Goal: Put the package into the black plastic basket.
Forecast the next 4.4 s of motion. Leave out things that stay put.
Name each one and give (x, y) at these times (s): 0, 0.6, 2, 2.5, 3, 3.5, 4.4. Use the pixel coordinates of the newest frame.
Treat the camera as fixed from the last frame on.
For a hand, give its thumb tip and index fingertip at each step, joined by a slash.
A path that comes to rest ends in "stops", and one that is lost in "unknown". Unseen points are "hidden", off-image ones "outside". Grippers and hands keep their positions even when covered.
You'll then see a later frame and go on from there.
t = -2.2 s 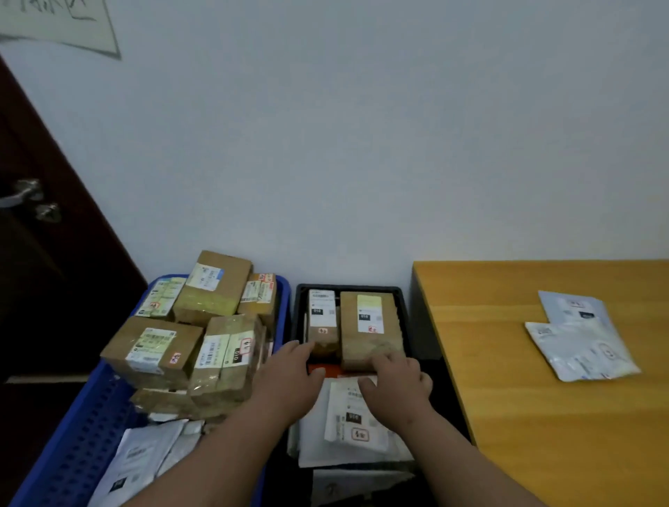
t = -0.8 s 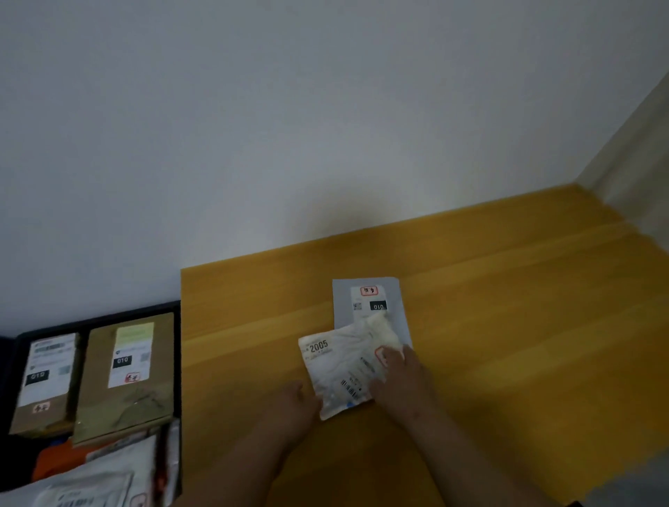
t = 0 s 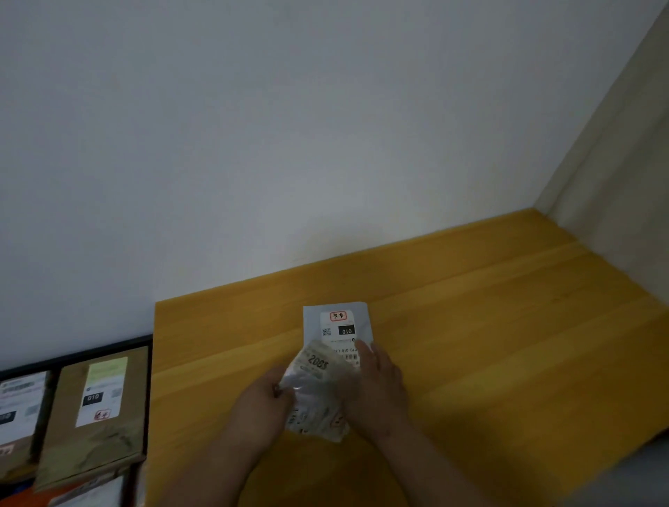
white plastic mailer marked 2005: (318, 391) (229, 434) outside outside outside outside outside
grey flat mailer with 010 label: (338, 326) (338, 326) (338, 326) (338, 326) (338, 326) (338, 326) (281, 397)
left hand: (286, 390)/(303, 378) (188, 450)/(199, 447) outside outside outside (160, 464)/(148, 418) (252, 435)/(233, 410)
right hand: (340, 386)/(356, 342) (241, 442)/(246, 425) outside outside outside (211, 417)/(216, 392) (294, 412)/(305, 377)

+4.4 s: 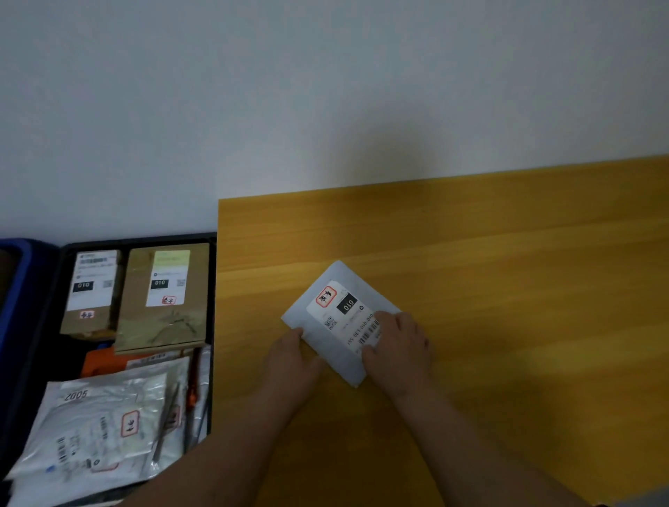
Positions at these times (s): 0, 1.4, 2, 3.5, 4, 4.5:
grey flat mailer with 010 label: (343, 321) (265, 346) (80, 455) (136, 437) (152, 435) (156, 431)
left hand: (320, 355)/(299, 325) (209, 376)/(213, 368) outside (93, 465)/(102, 396) (115, 469)/(121, 395) (120, 465)/(122, 398)
right hand: (364, 341)/(377, 308) (277, 358)/(278, 340) (78, 436)/(119, 381) (118, 457)/(142, 381) (133, 454)/(155, 382) (140, 453)/(161, 385)

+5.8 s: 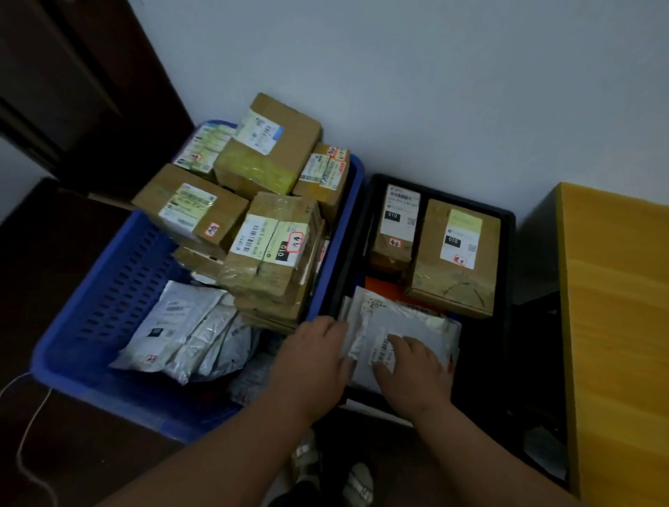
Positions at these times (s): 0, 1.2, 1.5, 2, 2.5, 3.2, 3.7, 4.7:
grey flat mailer with 010 label: (402, 345) (357, 340) stops
stack of white plastic mailers: (186, 332) (181, 332) (183, 334) (186, 340) (191, 339) (190, 336) (204, 333) (192, 338)
left hand: (352, 355)/(348, 321) (177, 330)/(174, 300) (186, 335)/(185, 305) (194, 352)/(199, 316) (199, 356)/(203, 315) (168, 373)/(193, 313) (194, 376)/(201, 319) (181, 373)/(192, 310)
right hand: (373, 357)/(389, 329) (196, 317)/(255, 334) (195, 322)/(223, 332) (254, 363)/(274, 356) (241, 367)/(279, 364) (175, 372)/(202, 316) (191, 363)/(209, 318) (202, 349)/(241, 334)

